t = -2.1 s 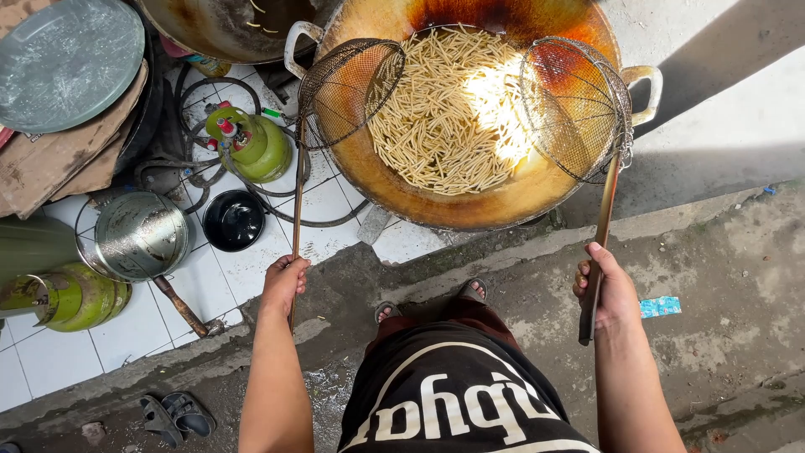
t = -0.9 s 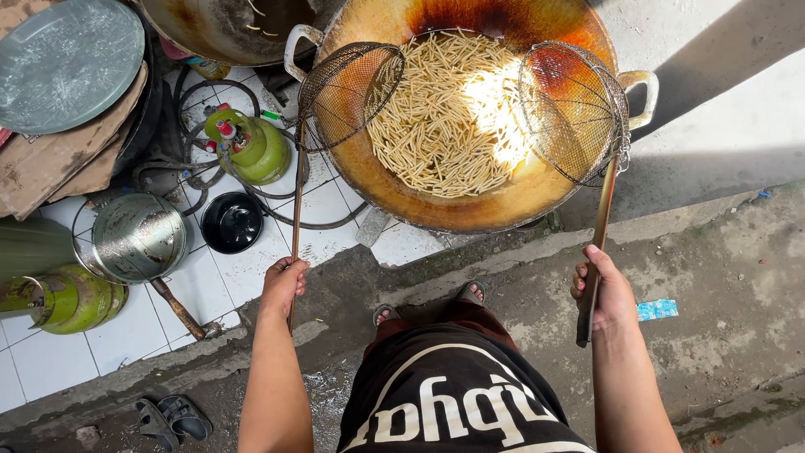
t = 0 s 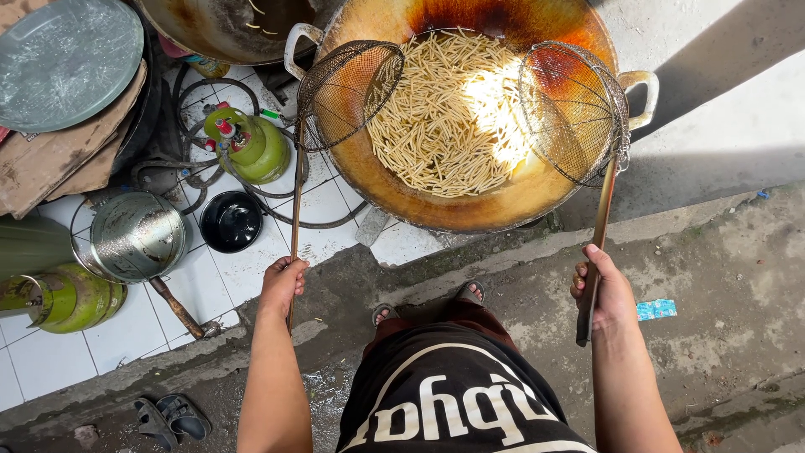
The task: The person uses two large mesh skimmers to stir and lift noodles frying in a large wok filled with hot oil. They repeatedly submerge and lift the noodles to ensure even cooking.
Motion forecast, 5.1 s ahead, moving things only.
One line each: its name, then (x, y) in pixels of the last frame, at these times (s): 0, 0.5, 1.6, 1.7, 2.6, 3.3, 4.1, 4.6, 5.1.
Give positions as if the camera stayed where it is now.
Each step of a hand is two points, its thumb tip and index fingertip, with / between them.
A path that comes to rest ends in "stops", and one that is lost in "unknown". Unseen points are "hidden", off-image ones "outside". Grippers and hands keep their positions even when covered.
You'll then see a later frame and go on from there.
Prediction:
large wire skimmer with wooden handle: (576, 115) (576, 115) (575, 116) (575, 115) (574, 115) (567, 119) (564, 119) (584, 111) (595, 109)
left hand: (307, 264)/(303, 265) (308, 263)/(303, 265) (308, 263)/(303, 265) (308, 263)/(303, 265) (307, 263)/(303, 265) (301, 264)/(298, 266) (292, 262)/(287, 266) (303, 261)/(297, 265) (309, 259)/(304, 263)
right hand: (588, 247)/(584, 251) (590, 246)/(584, 250) (588, 248)/(583, 251) (589, 248)/(584, 252) (588, 246)/(583, 250) (580, 248)/(576, 253) (578, 245)/(578, 252) (592, 245)/(586, 247) (605, 246)/(597, 247)

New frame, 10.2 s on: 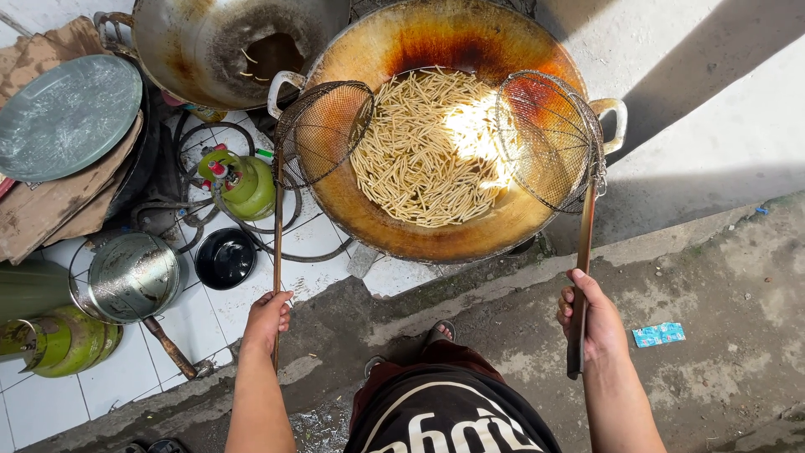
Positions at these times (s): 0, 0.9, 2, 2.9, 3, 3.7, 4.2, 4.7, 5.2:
dark mesh skimmer with long handle: (320, 132) (319, 132) (320, 133) (322, 133) (322, 133) (341, 99) (335, 87) (340, 69) (343, 73)
large wire skimmer with wooden handle: (552, 142) (552, 142) (554, 142) (553, 144) (554, 143) (543, 90) (523, 54) (439, 82) (441, 129)
left hand: (292, 292)/(286, 302) (292, 293)/(285, 302) (293, 293)/(286, 302) (293, 294)/(287, 302) (293, 293)/(288, 301) (333, 268)/(333, 269) (331, 255)/(332, 254) (333, 225)/(330, 226) (335, 208)/(330, 211)
right hand: (575, 272)/(568, 274) (574, 272)/(567, 273) (576, 273)/(569, 273) (576, 275)/(569, 275) (576, 275)/(570, 276) (555, 210)/(557, 209) (523, 148)/(529, 153) (472, 184)/(475, 180) (518, 250)/(514, 230)

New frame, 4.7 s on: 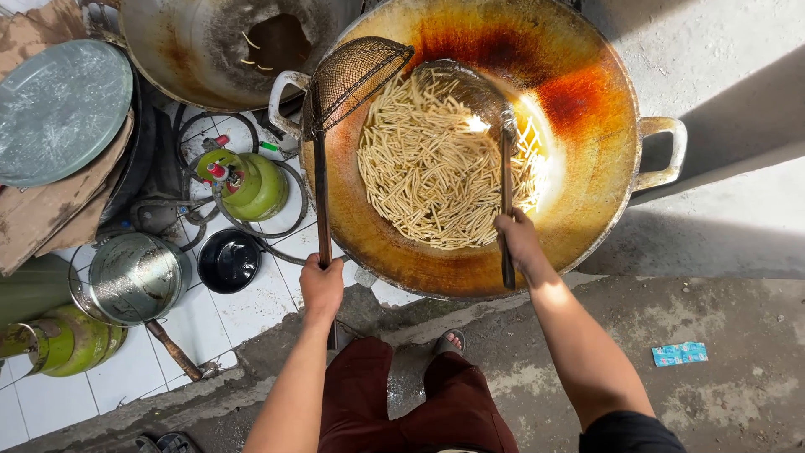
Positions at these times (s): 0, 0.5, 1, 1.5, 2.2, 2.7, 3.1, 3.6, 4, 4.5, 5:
dark mesh skimmer with long handle: (350, 84) (353, 87) (347, 101) (345, 104) (335, 100) (341, 112) (337, 114) (333, 118) (336, 119) (345, 115) (356, 121)
large wire skimmer with wooden handle: (465, 101) (465, 162) (570, 83) (509, 154) (433, 137) (423, 145) (405, 160) (393, 199) (417, 216) (444, 174) (488, 131)
batch of fried noodle sticks: (443, 164) (437, 179) (442, 163) (425, 177) (417, 169) (421, 188) (412, 191) (420, 174) (431, 166) (436, 158) (449, 148)
left hand: (338, 264)/(335, 263) (341, 242)/(336, 243) (340, 260)/(333, 260) (339, 264)/(334, 263) (341, 259)/(340, 260) (348, 261)/(345, 264) (346, 266)/(345, 269) (341, 270)/(337, 273) (340, 273)/(337, 276) (345, 270)/(344, 272) (353, 265)/(351, 268)
right hand: (497, 222)/(500, 214) (550, 316)/(545, 287) (587, 219)/(590, 211) (511, 264)/(505, 271) (466, 298)/(474, 279) (473, 329)/(485, 303) (468, 343)/(476, 315) (498, 381)/(496, 344) (503, 379)/(498, 343) (501, 322)/(505, 289) (535, 284)/(539, 258)

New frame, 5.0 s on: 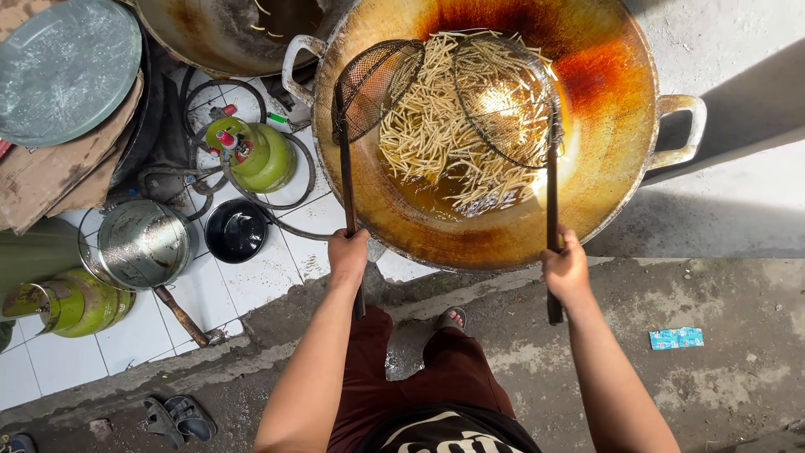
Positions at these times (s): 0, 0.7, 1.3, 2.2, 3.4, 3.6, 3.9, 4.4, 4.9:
dark mesh skimmer with long handle: (374, 87) (398, 90) (362, 40) (373, 25) (416, 107) (420, 116) (442, 103) (439, 83) (444, 36)
large wire skimmer with wooden handle: (508, 101) (533, 15) (475, 23) (536, 66) (513, 134) (512, 113) (512, 107) (504, 118) (499, 104)
batch of fried noodle sticks: (465, 120) (460, 131) (471, 120) (468, 151) (458, 152) (466, 147) (479, 142) (466, 154) (473, 162)
left hand: (366, 233)/(363, 236) (372, 260)/(370, 262) (348, 248)/(344, 249) (353, 189)/(343, 186) (444, 252)/(443, 258) (446, 251)/(444, 254) (437, 249)/(433, 250) (423, 242)/(418, 239) (402, 241)/(396, 236)
right hand: (547, 256)/(552, 231) (547, 141)/(559, 107) (499, 153)/(506, 121) (571, 222)/(583, 187) (482, 240)/(482, 240) (499, 260)/(504, 247) (529, 284)/(543, 261) (537, 305)/(549, 278) (560, 323)/(569, 286)

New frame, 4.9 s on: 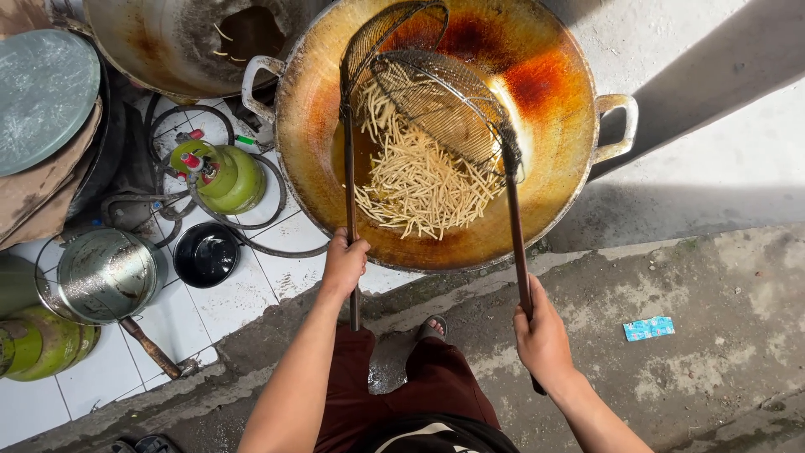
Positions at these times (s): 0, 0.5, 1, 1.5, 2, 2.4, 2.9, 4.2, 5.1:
dark mesh skimmer with long handle: (387, 48) (396, 39) (395, 51) (339, 88) (330, 98) (321, 107) (320, 109) (305, 108) (306, 120)
large wire skimmer with wooden handle: (444, 107) (463, 99) (469, 118) (434, 158) (446, 106) (442, 139) (413, 142) (410, 135) (417, 146)
batch of fried noodle sticks: (425, 164) (433, 155) (429, 156) (422, 144) (421, 137) (419, 145) (421, 147) (417, 157) (399, 156)
left hand: (365, 245)/(358, 240) (341, 247)/(338, 238) (338, 251)/(333, 242) (322, 267)/(317, 262) (324, 272)/(319, 268) (325, 267)/(319, 266) (324, 270)/(319, 269) (314, 262)/(310, 265) (303, 269)/(300, 274)
right hand: (519, 310)/(526, 274) (521, 295)/(531, 261) (527, 307)/(534, 265) (527, 310)/(524, 269) (488, 246)/(495, 211) (518, 295)/(516, 251) (485, 273)/(485, 240) (505, 295)/(500, 249) (467, 299)/(482, 275)

